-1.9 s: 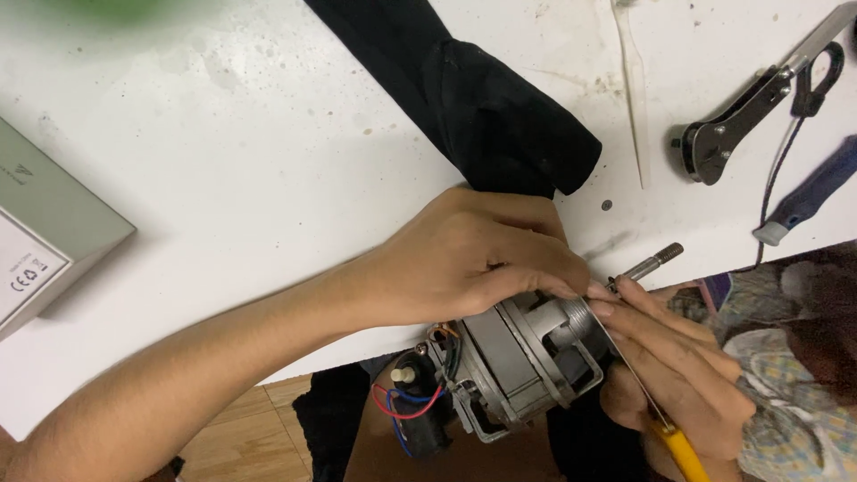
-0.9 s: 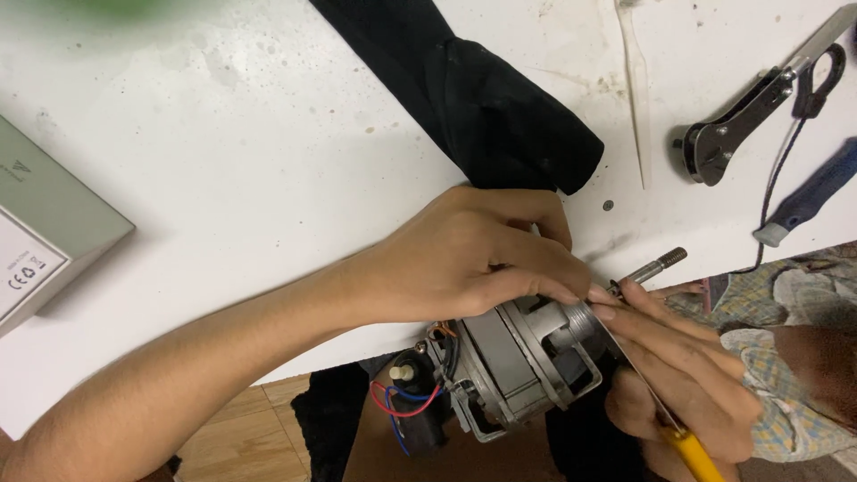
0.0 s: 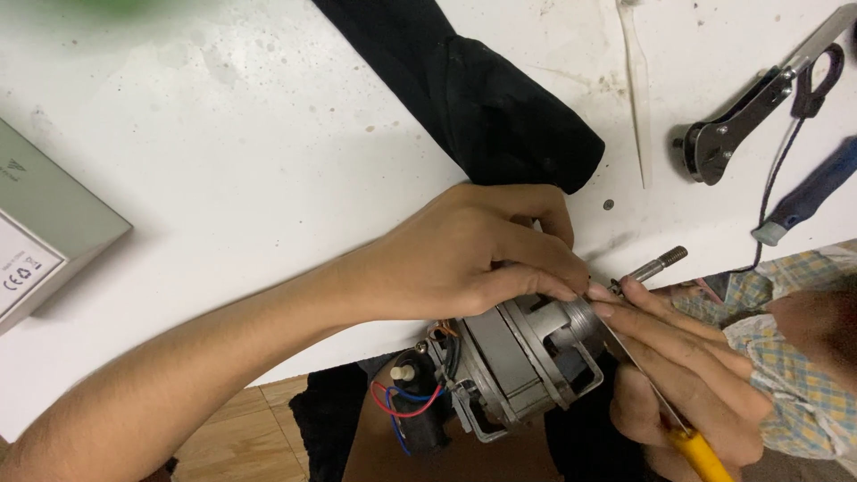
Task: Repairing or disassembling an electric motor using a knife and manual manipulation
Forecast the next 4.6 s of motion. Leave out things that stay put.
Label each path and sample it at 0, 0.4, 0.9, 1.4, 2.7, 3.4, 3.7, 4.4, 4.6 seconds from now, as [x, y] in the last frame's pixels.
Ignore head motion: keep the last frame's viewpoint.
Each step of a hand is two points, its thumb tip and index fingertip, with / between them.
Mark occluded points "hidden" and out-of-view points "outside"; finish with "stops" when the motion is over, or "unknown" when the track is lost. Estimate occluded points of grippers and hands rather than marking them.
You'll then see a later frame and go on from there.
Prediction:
left hand: [572, 286]/[590, 288] [566, 269]/[580, 282] [563, 278]/[571, 291] stops
right hand: [622, 366]/[608, 317] [663, 350]/[701, 330] [626, 351]/[601, 324] [629, 366]/[597, 322] [636, 394]/[598, 328] [625, 342]/[622, 328] [644, 396]/[597, 327] [621, 378]/[588, 329] [629, 404]/[589, 323]

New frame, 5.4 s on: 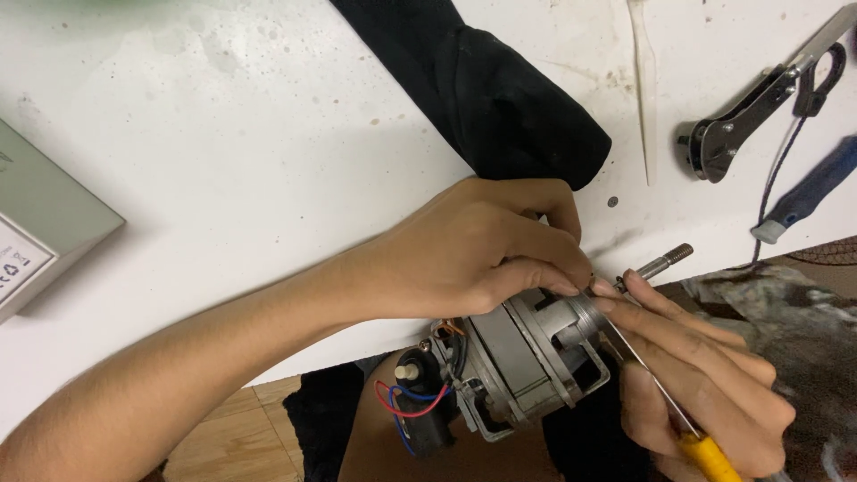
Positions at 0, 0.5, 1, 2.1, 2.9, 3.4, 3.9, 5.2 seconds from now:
metal electric motor: [510, 341] [512, 341] [510, 341] [512, 341] [512, 340] [515, 338] [516, 339] [553, 368]
yellow-handled knife: [683, 419] [685, 418] [690, 418] [688, 415] [691, 409] [676, 415] [742, 406] [719, 415]
left hand: [576, 278]/[585, 293] [574, 272]/[585, 289] [573, 272]/[581, 290] [575, 263]/[583, 287] [575, 265]/[581, 285] [575, 260]/[583, 284] [579, 264]/[597, 267] [615, 414]/[568, 313]
right hand: [631, 361]/[601, 328] [629, 360]/[604, 321] [633, 354]/[606, 318] [621, 343]/[604, 314] [626, 351]/[606, 317] [648, 412]/[596, 316] [689, 327]/[640, 321] [676, 388]/[656, 339]

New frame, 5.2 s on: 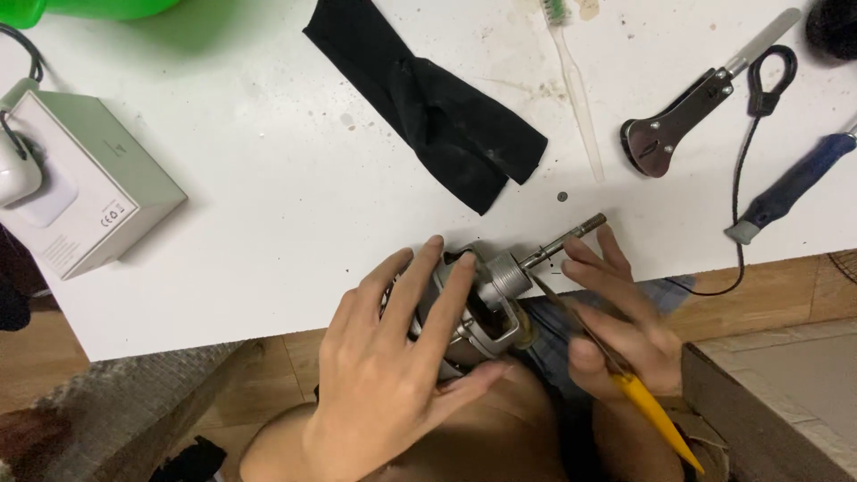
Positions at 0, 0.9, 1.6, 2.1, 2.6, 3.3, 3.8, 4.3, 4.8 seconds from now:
metal electric motor: [458, 311] [468, 324] [470, 314] [466, 283] [469, 277] [425, 327] [416, 322] [390, 320] [379, 337]
yellow-handled knife: [621, 375] [619, 375] [582, 381] [632, 337] [603, 329] [559, 355] [551, 363] [545, 389] [533, 391]
left hand: [515, 360]/[468, 263] [500, 323]/[493, 252] [501, 319]/[493, 246] [492, 283]/[502, 218] [498, 297]/[485, 214] [444, 347]/[424, 257] [437, 326]/[444, 249] [458, 290]/[483, 288] [450, 319]/[462, 322]
right hand: [581, 346]/[574, 307] [587, 332]/[576, 290] [566, 333]/[554, 297] [631, 309]/[611, 264] [580, 300]/[556, 257] [528, 336]/[515, 303] [524, 344]/[510, 314] [517, 350]/[511, 321] [507, 363]/[502, 334]

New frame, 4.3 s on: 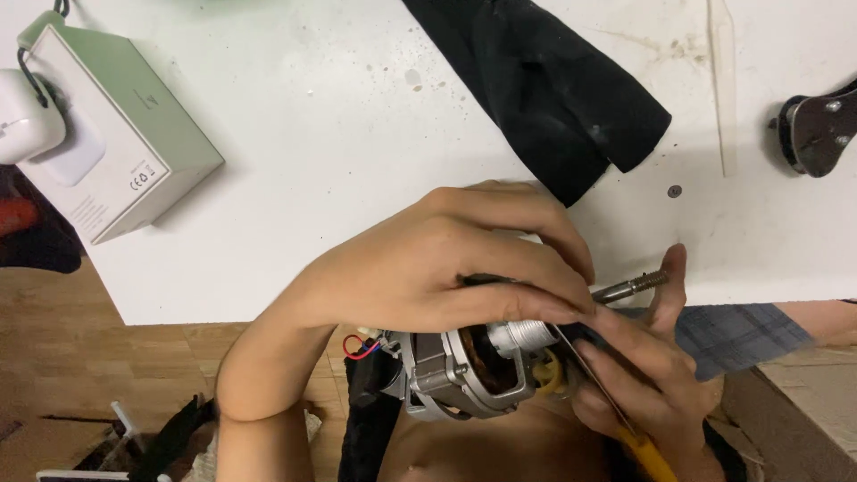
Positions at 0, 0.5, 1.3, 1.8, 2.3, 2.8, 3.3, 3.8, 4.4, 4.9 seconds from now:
metal electric motor: [462, 345] [443, 360] [447, 361] [441, 362] [438, 362] [438, 361] [437, 358] stops
yellow-handled knife: [625, 426] [620, 435] [611, 433] [627, 441] [609, 444] [598, 443] [598, 445] [631, 441] [599, 448] [600, 448]
left hand: [561, 321]/[588, 316] [542, 353]/[552, 354] [540, 354]/[549, 353] [530, 357]/[551, 352] [524, 355]/[538, 355] [523, 350]/[538, 357] [523, 355]/[538, 356] [529, 348]/[543, 342] [520, 348]/[538, 346] [521, 348]/[539, 350]
right hand: [590, 373]/[587, 338] [587, 395]/[582, 358] [572, 390]/[573, 361] [594, 409]/[580, 360] [565, 383]/[566, 364] [566, 378]/[572, 369] [560, 381]/[567, 372] [596, 416]/[587, 364] [557, 389]/[566, 362] [560, 385]/[567, 371]

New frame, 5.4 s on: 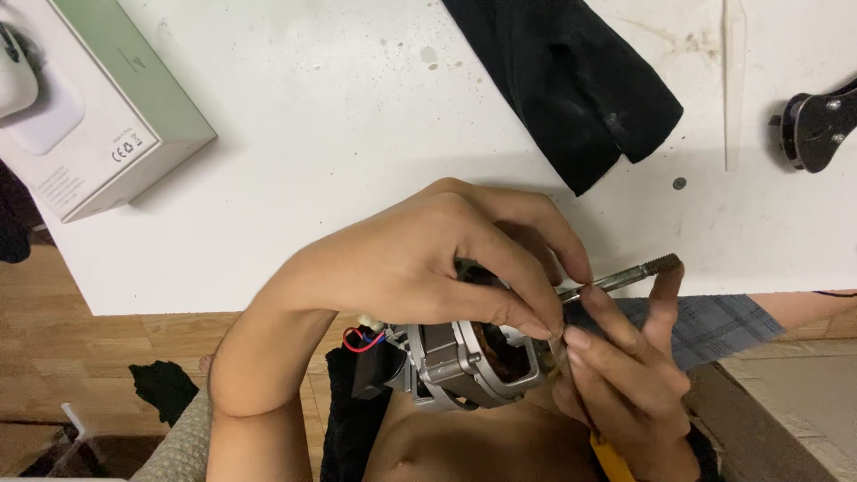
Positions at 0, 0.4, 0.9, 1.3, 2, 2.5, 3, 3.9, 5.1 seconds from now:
left hand: [545, 331]/[560, 335] [538, 339]/[554, 339] [535, 341]/[552, 339] stops
right hand: [574, 361]/[573, 365] [571, 349]/[566, 354] [573, 351]/[565, 355] [571, 358]/[566, 344] [573, 356]/[569, 345] [572, 358]/[565, 349] [570, 360]/[563, 364] [567, 365]/[561, 352] [570, 363]/[560, 360]

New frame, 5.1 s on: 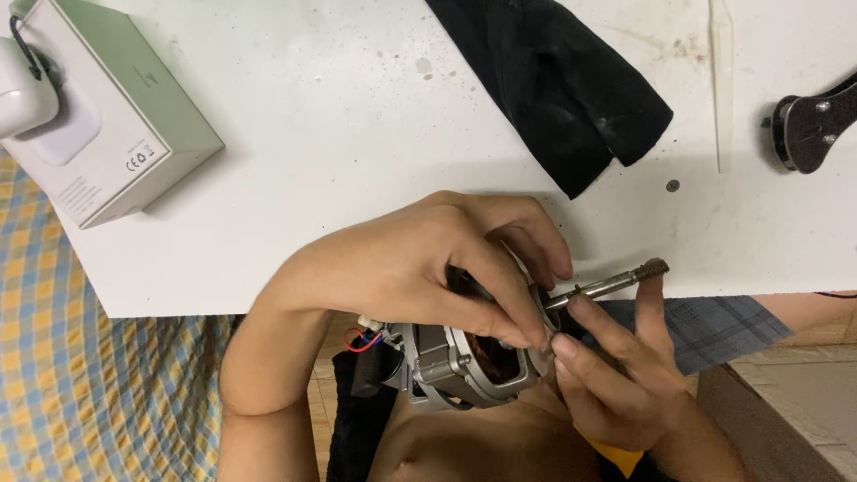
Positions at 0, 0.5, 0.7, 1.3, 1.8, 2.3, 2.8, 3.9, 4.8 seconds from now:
metal electric motor: [453, 340] [457, 341] [456, 341] [460, 341] [461, 340] [461, 339] [463, 340] [469, 341] [474, 345]
yellow-handled knife: [587, 423] [590, 425] [589, 422] [586, 417] [588, 418] [591, 414] [558, 381] [557, 379] [639, 408]
left hand: [524, 343]/[546, 341] [526, 345]/[550, 342] [525, 345]/[547, 345] [525, 345]/[550, 347] [527, 344]/[551, 346] [526, 343]/[551, 349] [528, 343]/[552, 346] [532, 348]/[557, 351] [540, 335]/[570, 329]
right hand: [567, 363]/[557, 360] [573, 358]/[561, 351] [573, 357]/[561, 345] [567, 366]/[559, 372] [568, 365]/[561, 369] [569, 364]/[566, 375] [556, 361]/[564, 370] [558, 361]/[567, 373] [601, 374]/[576, 346]

